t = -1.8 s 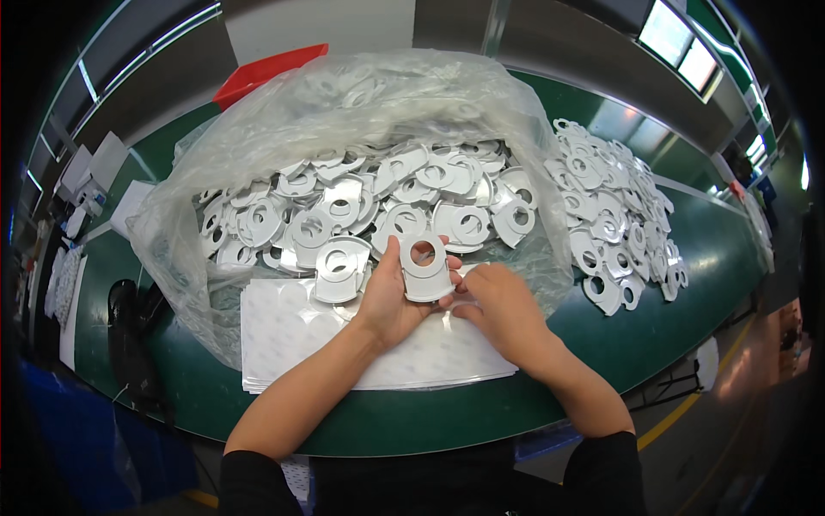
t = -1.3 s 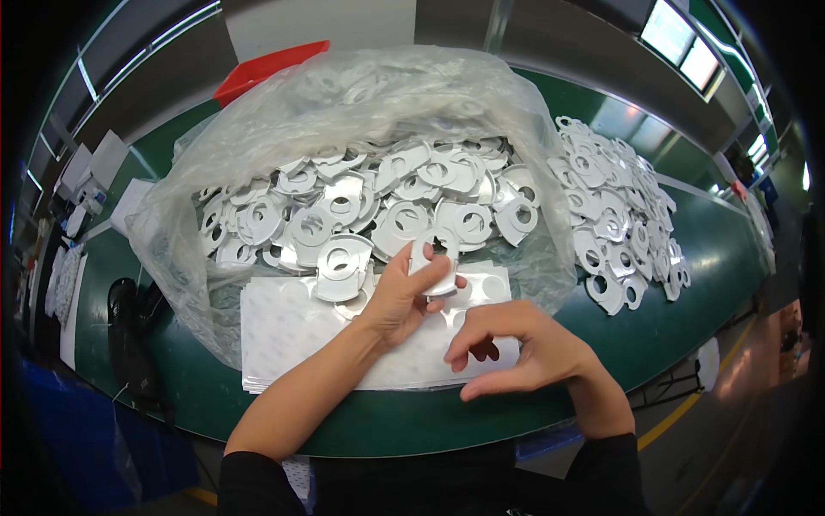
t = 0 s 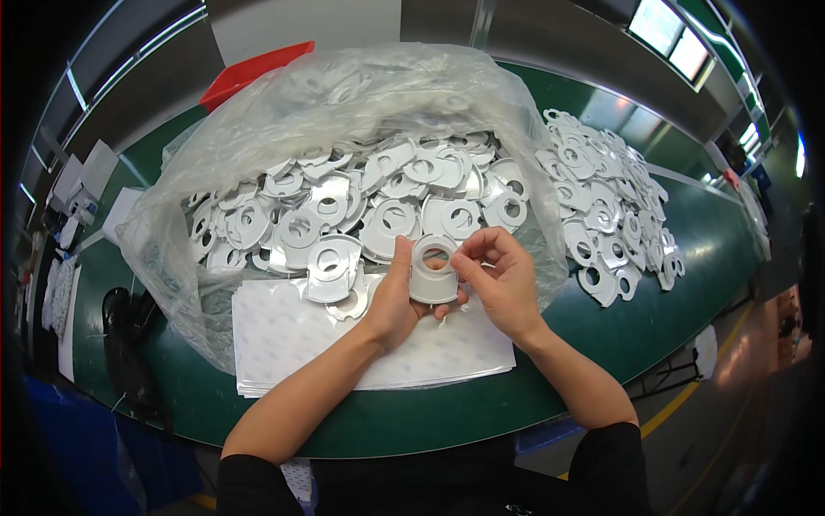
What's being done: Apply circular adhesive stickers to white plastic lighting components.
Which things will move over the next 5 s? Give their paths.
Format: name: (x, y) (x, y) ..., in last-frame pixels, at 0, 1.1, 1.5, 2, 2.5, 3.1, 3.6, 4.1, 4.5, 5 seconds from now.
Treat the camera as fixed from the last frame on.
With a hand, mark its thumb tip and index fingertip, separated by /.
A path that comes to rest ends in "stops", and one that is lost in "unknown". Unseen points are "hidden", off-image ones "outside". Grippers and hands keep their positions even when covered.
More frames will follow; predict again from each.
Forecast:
white plastic plate with round hole: (433, 270) (435, 272) (444, 279) (450, 287) (444, 284) (543, 181) hidden hidden hidden hidden
white plastic plate with round hole: (331, 268) (331, 268) (331, 268) (331, 268) (331, 268) (340, 261) (346, 256) (421, 257) (417, 256) (431, 263)
clear ring sticker: (434, 257) (435, 259) (445, 268) (454, 274) (448, 272) hidden hidden hidden hidden hidden
left hand: (394, 234)/(457, 264) (440, 263)/(448, 249) (450, 273)/(457, 250) (417, 251)/(455, 245) (402, 235)/(452, 246) (416, 250)/(395, 227) (349, 278)/(326, 233) (438, 268)/(417, 247) (380, 231)/(415, 240) (431, 255)/(437, 236)
right hand: (457, 260)/(463, 250) (472, 254)/(474, 229) (466, 259)/(463, 258) (450, 269)/(483, 269) (464, 269)/(470, 264) (574, 195)/(563, 204) (438, 331)/(432, 304) (440, 347)/(439, 321) (439, 339)/(436, 326) (476, 290)/(491, 272)

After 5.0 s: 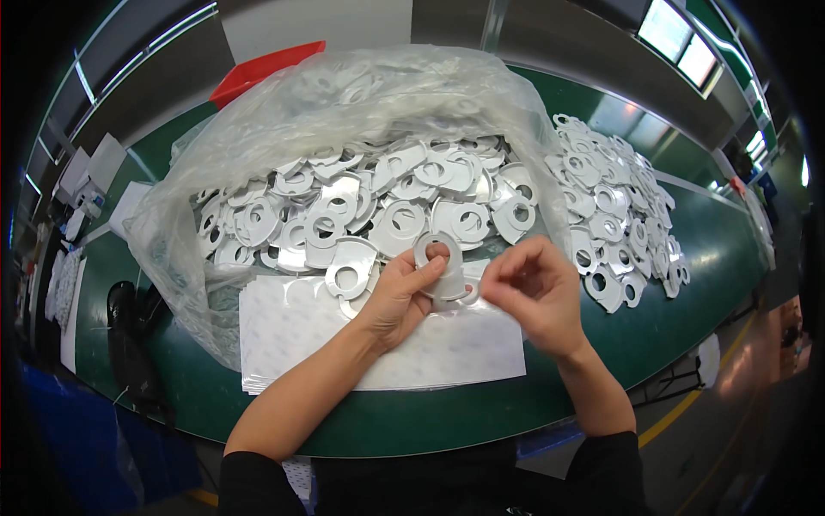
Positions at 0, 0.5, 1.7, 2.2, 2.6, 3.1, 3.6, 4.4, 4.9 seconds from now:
white plastic plate with round hole: (440, 266) (448, 271) (442, 273) (441, 273) (441, 272) (442, 274) (442, 275) (454, 294) (451, 298)
clear ring sticker: (465, 289) (455, 261) hidden (444, 260) (443, 261) (442, 260) (441, 262) (456, 282) (457, 285)
left hand: (440, 257)/(446, 239) (396, 228)/(457, 235) (412, 240)/(461, 260) (412, 241)/(459, 259) (412, 241)/(459, 260) (437, 250)/(457, 262) (448, 268)/(455, 262) (429, 250)/(465, 250) (415, 239)/(468, 257)
right hand: (484, 293)/(499, 276) (479, 254)/(487, 246) unknown

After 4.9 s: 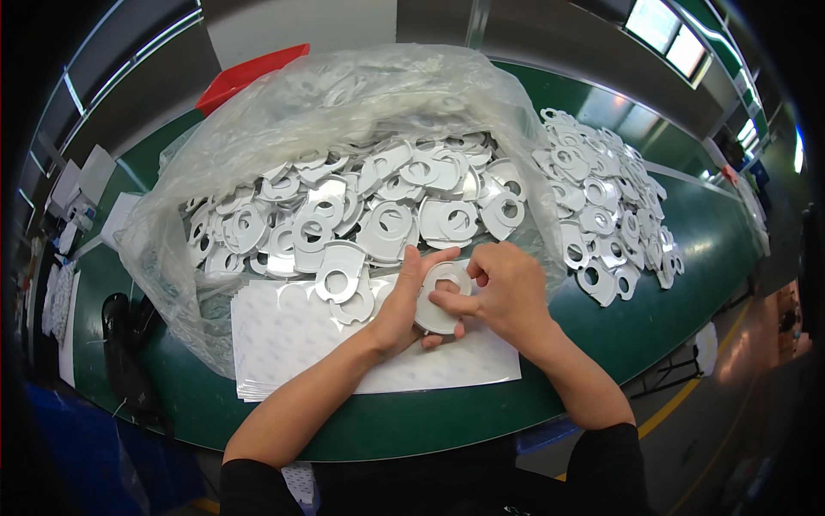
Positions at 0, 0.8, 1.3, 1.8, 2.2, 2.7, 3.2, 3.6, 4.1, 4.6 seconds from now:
white plastic plate with round hole: (442, 298) (532, 183) hidden hidden hidden hidden hidden hidden hidden hidden
white plastic plate with round hole: (339, 271) (339, 271) (339, 253) (403, 274) (393, 253) (414, 260) (424, 267) stops
left hand: (403, 240)/(458, 256) (430, 266)/(419, 243) (337, 283)/(324, 274) (401, 224)/(419, 245) (360, 232)/(397, 240) (376, 231)/(430, 242) (390, 235)/(448, 256) (389, 235)/(447, 257) (388, 235)/(446, 259) (425, 252)/(445, 263)
right hand: (447, 292)/(484, 281) (562, 199)/(551, 203) (444, 307)/(450, 285) (437, 315)/(443, 290) (441, 321)/(440, 312) (455, 270)/(461, 243) (452, 254)/(460, 236) (451, 254)/(459, 240) (449, 255)/(459, 244) (446, 257)/(459, 249)

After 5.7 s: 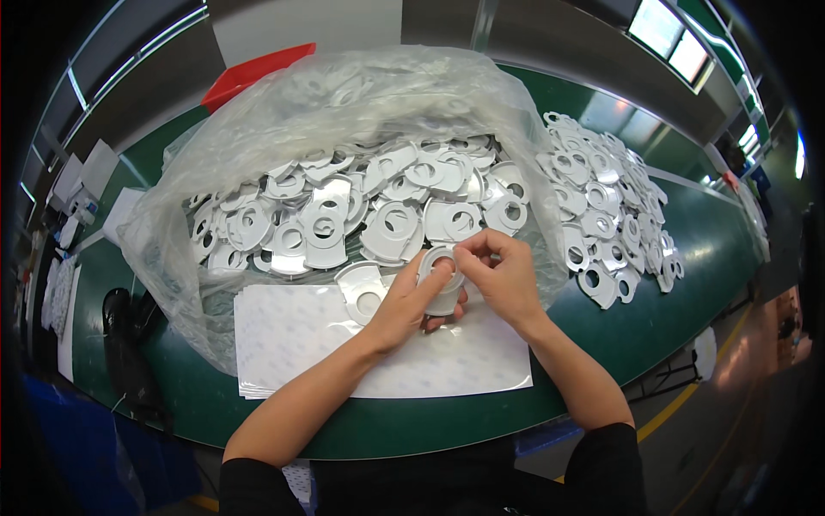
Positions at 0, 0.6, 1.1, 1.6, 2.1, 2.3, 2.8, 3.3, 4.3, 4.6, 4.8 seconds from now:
white plastic plate with round hole: (441, 280) (444, 289) (438, 289) (497, 212) hidden hidden hidden hidden hidden hidden hidden
white plastic plate with round hole: (362, 288) (362, 288) (362, 288) (362, 288) (372, 302) (370, 286) (379, 237) (409, 262) (415, 267) stops
left hand: (442, 263)/(454, 268) (407, 240)/(460, 280) (392, 229)/(452, 277) (410, 224)/(431, 218) (358, 316)/(391, 289) (354, 310)/(381, 269) (372, 209)/(398, 246) (374, 224)/(438, 239) (381, 229)/(434, 254) stops
right hand: (456, 254)/(456, 254) (443, 276)/(480, 272) (459, 272)/(473, 269) (535, 206)/(530, 210) (485, 366)/(474, 333) (479, 360)/(455, 332) (437, 361)/(427, 334) (436, 373)/(436, 366) (433, 251)/(447, 235) stops

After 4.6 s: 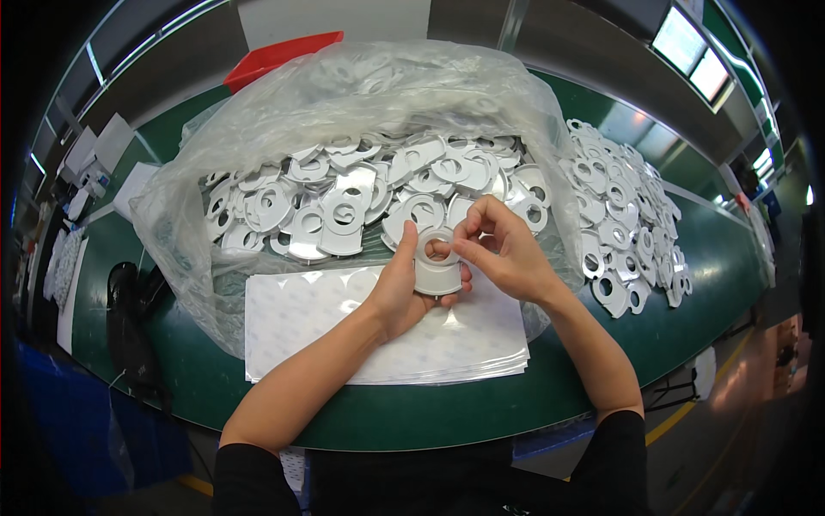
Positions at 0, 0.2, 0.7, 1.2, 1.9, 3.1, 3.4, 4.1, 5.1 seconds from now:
white plastic plate with round hole: (437, 261) (437, 262) (436, 262) (435, 261) (442, 267) (445, 273) (588, 175) hidden hidden
white plastic plate with round hole: (343, 223) (343, 223) (343, 223) (343, 223) (343, 223) (343, 223) (336, 225) (324, 229) (425, 236)
clear ring sticker: (438, 248) (438, 249) (437, 249) (435, 248) (443, 254) (450, 260) hidden hidden hidden
left hand: (406, 221)/(457, 252) (406, 221)/(458, 252) (403, 219)/(457, 253) (397, 220)/(450, 251) (402, 222)/(460, 257) (418, 219)/(465, 266) (382, 171)/(400, 182) (346, 236)/(337, 187) (394, 213)/(441, 215)
right hand: (457, 247)/(473, 235) (457, 248)/(474, 235) (455, 247)/(470, 237) (461, 254)/(459, 247) (464, 240)/(464, 244) (472, 239)/(482, 244) (615, 159)/(617, 168) (414, 334)/(411, 306) (431, 319)/(436, 310)

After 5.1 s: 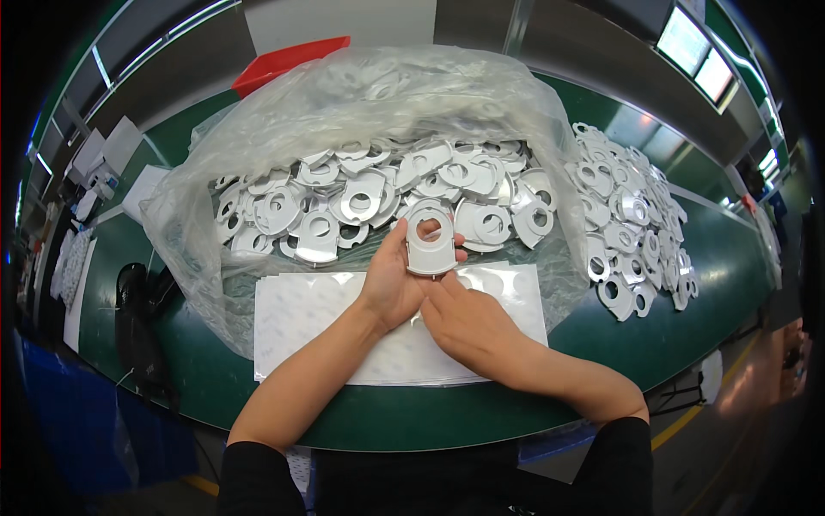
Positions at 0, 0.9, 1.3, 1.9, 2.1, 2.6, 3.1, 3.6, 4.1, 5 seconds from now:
white plastic plate with round hole: (431, 240) (435, 252) (432, 249) (432, 250) (432, 249) (432, 250) (430, 251) (442, 258) (451, 268) (567, 165)
clear ring sticker: hidden (462, 214) (433, 237) (433, 237) (432, 237) (432, 237) (430, 238) (444, 245) (454, 255) hidden
left hand: (400, 218)/(446, 220) (399, 219)/(451, 245) (395, 219)/(452, 238) (397, 220)/(452, 240) (396, 220)/(451, 239) (396, 219)/(450, 242) (393, 219)/(450, 238) (403, 222)/(463, 252) (415, 227)/(474, 263) (376, 189)/(400, 190)
right hand: (437, 322)/(442, 313) (477, 210)/(471, 218) (453, 236)/(451, 240) unknown

